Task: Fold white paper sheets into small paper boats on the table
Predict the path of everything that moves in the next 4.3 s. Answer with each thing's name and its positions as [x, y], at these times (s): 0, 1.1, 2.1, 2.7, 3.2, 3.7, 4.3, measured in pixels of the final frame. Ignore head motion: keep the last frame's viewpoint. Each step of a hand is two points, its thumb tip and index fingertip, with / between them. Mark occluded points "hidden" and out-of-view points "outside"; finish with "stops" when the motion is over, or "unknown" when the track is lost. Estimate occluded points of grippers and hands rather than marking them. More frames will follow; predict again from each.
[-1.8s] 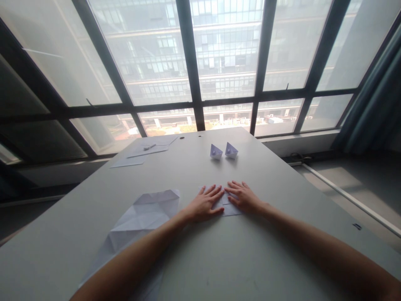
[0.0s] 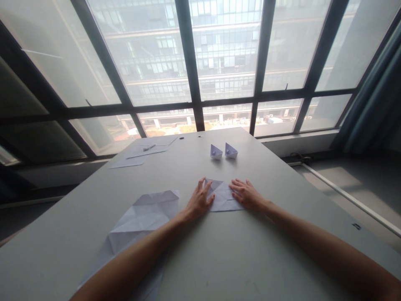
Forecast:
partly folded triangular white paper: [222, 196] [227, 200] [227, 205] stops
left hand: [213, 194]/[213, 181] [217, 205]/[227, 203] [216, 197]/[223, 193] [218, 203]/[227, 194] stops
right hand: [233, 194]/[228, 186] [232, 194]/[230, 194] [226, 205]/[222, 202] stops

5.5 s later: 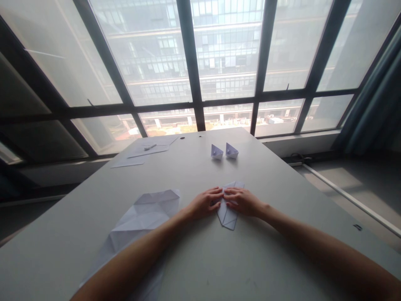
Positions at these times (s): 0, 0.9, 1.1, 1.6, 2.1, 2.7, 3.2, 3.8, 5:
partly folded triangular white paper: [229, 205] [229, 205] [229, 205] [229, 205] [229, 205] [229, 204] [229, 205] [230, 197] [226, 194]
right hand: [228, 204]/[224, 201] [229, 203]/[224, 201] [228, 203]/[223, 201] [228, 203]/[224, 202] [228, 203]/[224, 201] [228, 203]/[224, 201] [228, 202]/[224, 201] [230, 197]/[229, 196] [234, 195]/[229, 194]

